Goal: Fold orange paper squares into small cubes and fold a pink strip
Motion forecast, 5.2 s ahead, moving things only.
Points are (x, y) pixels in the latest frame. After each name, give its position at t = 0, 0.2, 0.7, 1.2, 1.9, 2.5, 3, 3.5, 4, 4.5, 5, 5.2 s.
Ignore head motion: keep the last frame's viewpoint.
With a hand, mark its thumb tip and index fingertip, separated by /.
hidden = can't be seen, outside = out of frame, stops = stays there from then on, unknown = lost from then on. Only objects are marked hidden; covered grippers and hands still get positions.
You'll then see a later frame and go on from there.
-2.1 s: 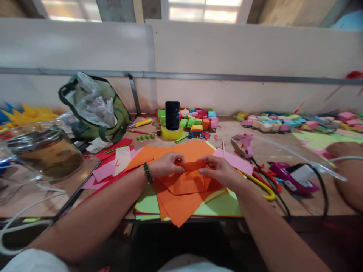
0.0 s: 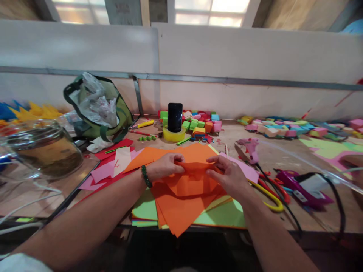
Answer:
creased orange origami paper: (194, 175) (194, 183) (195, 185) (201, 195) (201, 198) (200, 205) (203, 200) (204, 199) (204, 201) (195, 214) (193, 211) (197, 212)
left hand: (186, 172)/(183, 165) (186, 177)/(185, 173) (195, 173)/(192, 171) (195, 188)/(202, 187) (192, 187)/(193, 183) (187, 189)/(191, 189) (189, 192)/(194, 191) (189, 193)/(195, 192) (190, 194)/(196, 193) (196, 198)/(197, 197) (200, 192)/(196, 192) (199, 189)/(196, 194)
right hand: (208, 170)/(207, 163) (207, 169)/(206, 165) (214, 170)/(212, 166) (227, 187)/(218, 171) (210, 186)/(210, 181) (217, 193)/(208, 195) (222, 190)/(216, 187) (222, 187)/(215, 178) (223, 188)/(221, 190) (213, 188)/(208, 177) (206, 191)/(204, 172) (206, 190)/(204, 172)

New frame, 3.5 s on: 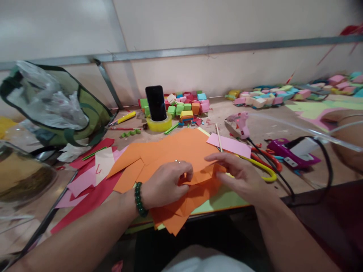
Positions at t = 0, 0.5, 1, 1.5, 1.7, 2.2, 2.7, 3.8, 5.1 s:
creased orange origami paper: (199, 187) (199, 190) (191, 206) (189, 203) (193, 203) (192, 200) (193, 189) (194, 192) (194, 193)
left hand: (183, 184)/(188, 182) (184, 186)/(190, 183) (191, 189)/(190, 187) (193, 182)/(190, 182) (192, 179)/(190, 184) (187, 180)/(187, 184) (185, 171)/(188, 175) (187, 173)/(193, 173) (184, 176)/(190, 177)
right hand: (216, 171)/(208, 163) (217, 172)/(215, 174) (207, 174)/(200, 165) (199, 179)/(195, 159) (199, 178)/(195, 159) (196, 172)/(193, 154) (194, 171)/(194, 153) (198, 172)/(197, 169) (198, 177)/(199, 176)

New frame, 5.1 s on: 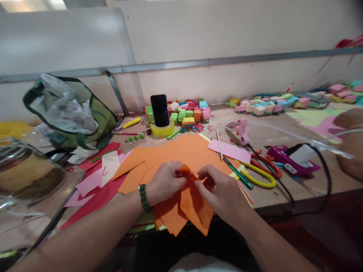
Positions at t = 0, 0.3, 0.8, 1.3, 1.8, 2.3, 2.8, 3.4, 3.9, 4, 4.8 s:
creased orange origami paper: (194, 196) (194, 197) (194, 199) (197, 204) (196, 205) (195, 203) (192, 192) (195, 164) (194, 158) (193, 159) (194, 185)
left hand: (185, 179)/(190, 180) (188, 177)/(193, 177) (183, 180)/(190, 185) (184, 182)/(182, 189) (186, 183)/(194, 183) (187, 180)/(190, 184) (192, 183)/(194, 157) (181, 170)/(191, 147) (193, 172)/(197, 168) (189, 170)/(193, 169) (183, 180)/(185, 178)
right hand: (198, 181)/(200, 180) (203, 182)/(199, 172) (199, 177)/(198, 180) (205, 166)/(204, 168) (197, 182)/(195, 183) (199, 178)/(196, 180) (202, 172)/(197, 173) (208, 162)/(210, 157) (192, 168)/(200, 175) (193, 168)/(200, 162) (211, 183)/(197, 185)

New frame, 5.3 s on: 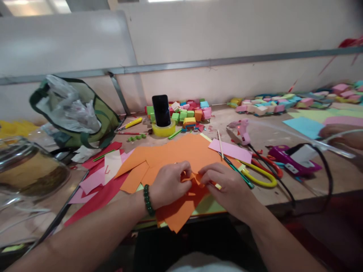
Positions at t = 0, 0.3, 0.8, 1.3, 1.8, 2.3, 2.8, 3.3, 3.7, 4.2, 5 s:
creased orange origami paper: (195, 184) (195, 183) (197, 183) (194, 179) (188, 163) (196, 173) (193, 172) (189, 176) (192, 183) (187, 174) (195, 169)
left hand: (185, 182)/(187, 179) (187, 182)/(189, 180) (186, 180)/(188, 177) (184, 176)/(191, 176) (183, 166)/(187, 165) (191, 171)/(191, 181) (188, 170)/(191, 175) (188, 171)/(191, 176) (190, 183)/(187, 185) (184, 177)/(194, 174) (196, 173)/(194, 175)
right hand: (211, 180)/(204, 186) (208, 180)/(200, 187) (199, 181)/(197, 157) (199, 174)/(192, 151) (201, 171)/(211, 169) (201, 167)/(199, 169) (203, 171)/(201, 171) (198, 181)/(193, 178) (201, 179)/(198, 182) (202, 178)/(202, 176) (206, 172)/(204, 173)

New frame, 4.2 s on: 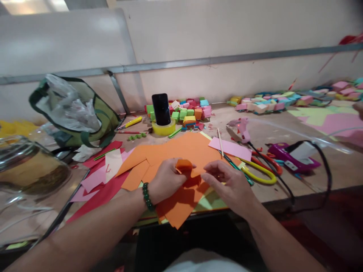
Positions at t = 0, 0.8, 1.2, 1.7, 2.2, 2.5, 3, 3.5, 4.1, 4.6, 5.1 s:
creased orange origami paper: (187, 172) (196, 167) (193, 171) (193, 172) (190, 176) (193, 180) (192, 182) (194, 175) (194, 174) (194, 176) (194, 180)
left hand: (184, 175)/(194, 171) (196, 170)/(195, 173) (190, 173)/(195, 174) (190, 177)/(193, 179) (188, 175)/(195, 176) (191, 175)/(193, 182) (190, 176)/(196, 183) (186, 173)/(191, 180) (186, 171)/(193, 177) (187, 173)/(197, 173) (188, 174)/(196, 174)
right hand: (202, 175)/(202, 173) (206, 170)/(204, 170) (205, 174)/(202, 174) (200, 174)/(199, 174) (201, 175)/(199, 177) (199, 175)/(198, 172) (197, 176)/(196, 176) (199, 172)/(195, 168) (199, 170)/(200, 169) (203, 165)/(200, 173) (196, 174)/(195, 176)

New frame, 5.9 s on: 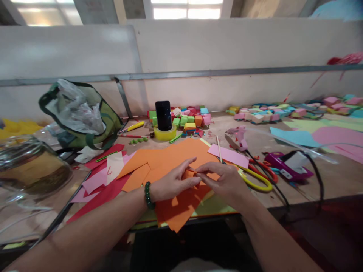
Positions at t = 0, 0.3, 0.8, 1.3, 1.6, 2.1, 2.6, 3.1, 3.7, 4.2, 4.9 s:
left hand: (200, 179)/(198, 158) (202, 194)/(198, 155) (190, 193)/(196, 154) (192, 189)/(198, 156) (194, 187)/(199, 158) (198, 187)/(201, 160) (198, 187)/(202, 161) (194, 186)/(197, 154) (192, 187)/(197, 153) (189, 192)/(198, 155) (193, 176)/(194, 155)
right hand: (200, 173)/(195, 173) (201, 172)/(196, 175) (199, 173)/(194, 174) (202, 170)/(199, 173) (202, 170)/(198, 172) (202, 168)/(197, 171) (201, 172)/(194, 164) (194, 179)/(194, 184) (196, 179)/(192, 182) (199, 174)/(195, 176) (202, 170)/(197, 164)

